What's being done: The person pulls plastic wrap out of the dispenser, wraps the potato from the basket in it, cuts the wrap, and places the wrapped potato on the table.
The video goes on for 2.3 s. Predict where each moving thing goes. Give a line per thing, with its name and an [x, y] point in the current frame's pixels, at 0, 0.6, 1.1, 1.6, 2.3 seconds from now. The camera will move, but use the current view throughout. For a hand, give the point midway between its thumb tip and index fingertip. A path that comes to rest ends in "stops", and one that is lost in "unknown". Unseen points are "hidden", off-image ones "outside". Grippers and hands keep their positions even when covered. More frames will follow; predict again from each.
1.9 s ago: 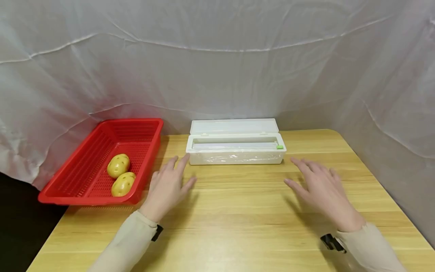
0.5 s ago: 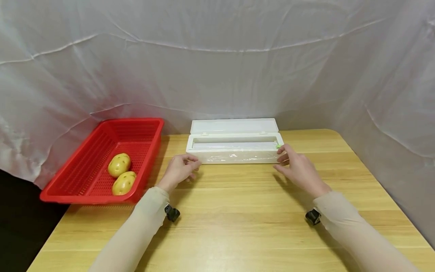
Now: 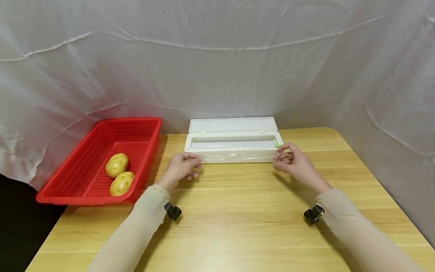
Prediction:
clear plastic wrap sheet: [235, 155] [236, 154] [234, 147] [236, 143] [238, 138]
left hand: [203, 160] [201, 157] [200, 151] [202, 146] [201, 136]
right hand: [276, 158] [275, 154] [275, 147] [276, 144] [278, 135]

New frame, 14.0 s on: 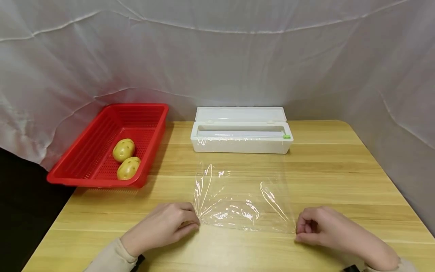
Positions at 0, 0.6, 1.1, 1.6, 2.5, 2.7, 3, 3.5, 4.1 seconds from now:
left hand: [200, 227] [190, 206] [180, 191] [169, 176] [140, 148] [135, 145] [131, 146] [127, 149] unknown
right hand: [298, 237] [296, 224] [289, 219] [281, 215] [284, 200] [287, 199] [289, 200] [290, 201] unknown

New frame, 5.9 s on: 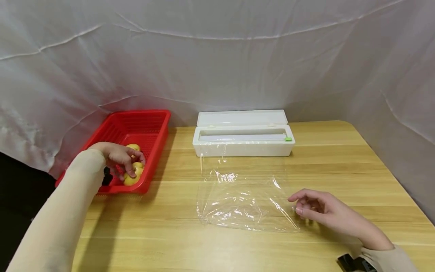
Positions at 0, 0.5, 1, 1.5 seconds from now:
yellow potato: [133, 174] [134, 170] [128, 157] hidden
left hand: [141, 172] [143, 169] [134, 154] unknown

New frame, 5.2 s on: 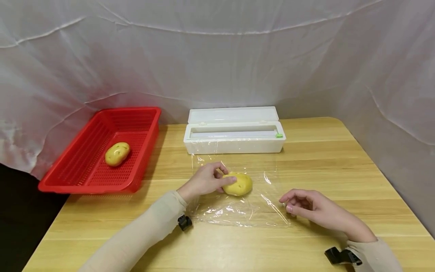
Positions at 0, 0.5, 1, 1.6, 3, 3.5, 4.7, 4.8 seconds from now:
clear plastic wrap sheet: [236, 187] [236, 187] [237, 185] [237, 185] [237, 177] stops
left hand: [233, 179] [228, 179] [195, 216] [195, 221] [193, 194] [194, 194] [196, 201] [196, 200]
right hand: [285, 205] [285, 207] [287, 222] [288, 224] [284, 200] [282, 199] [273, 207] [274, 206]

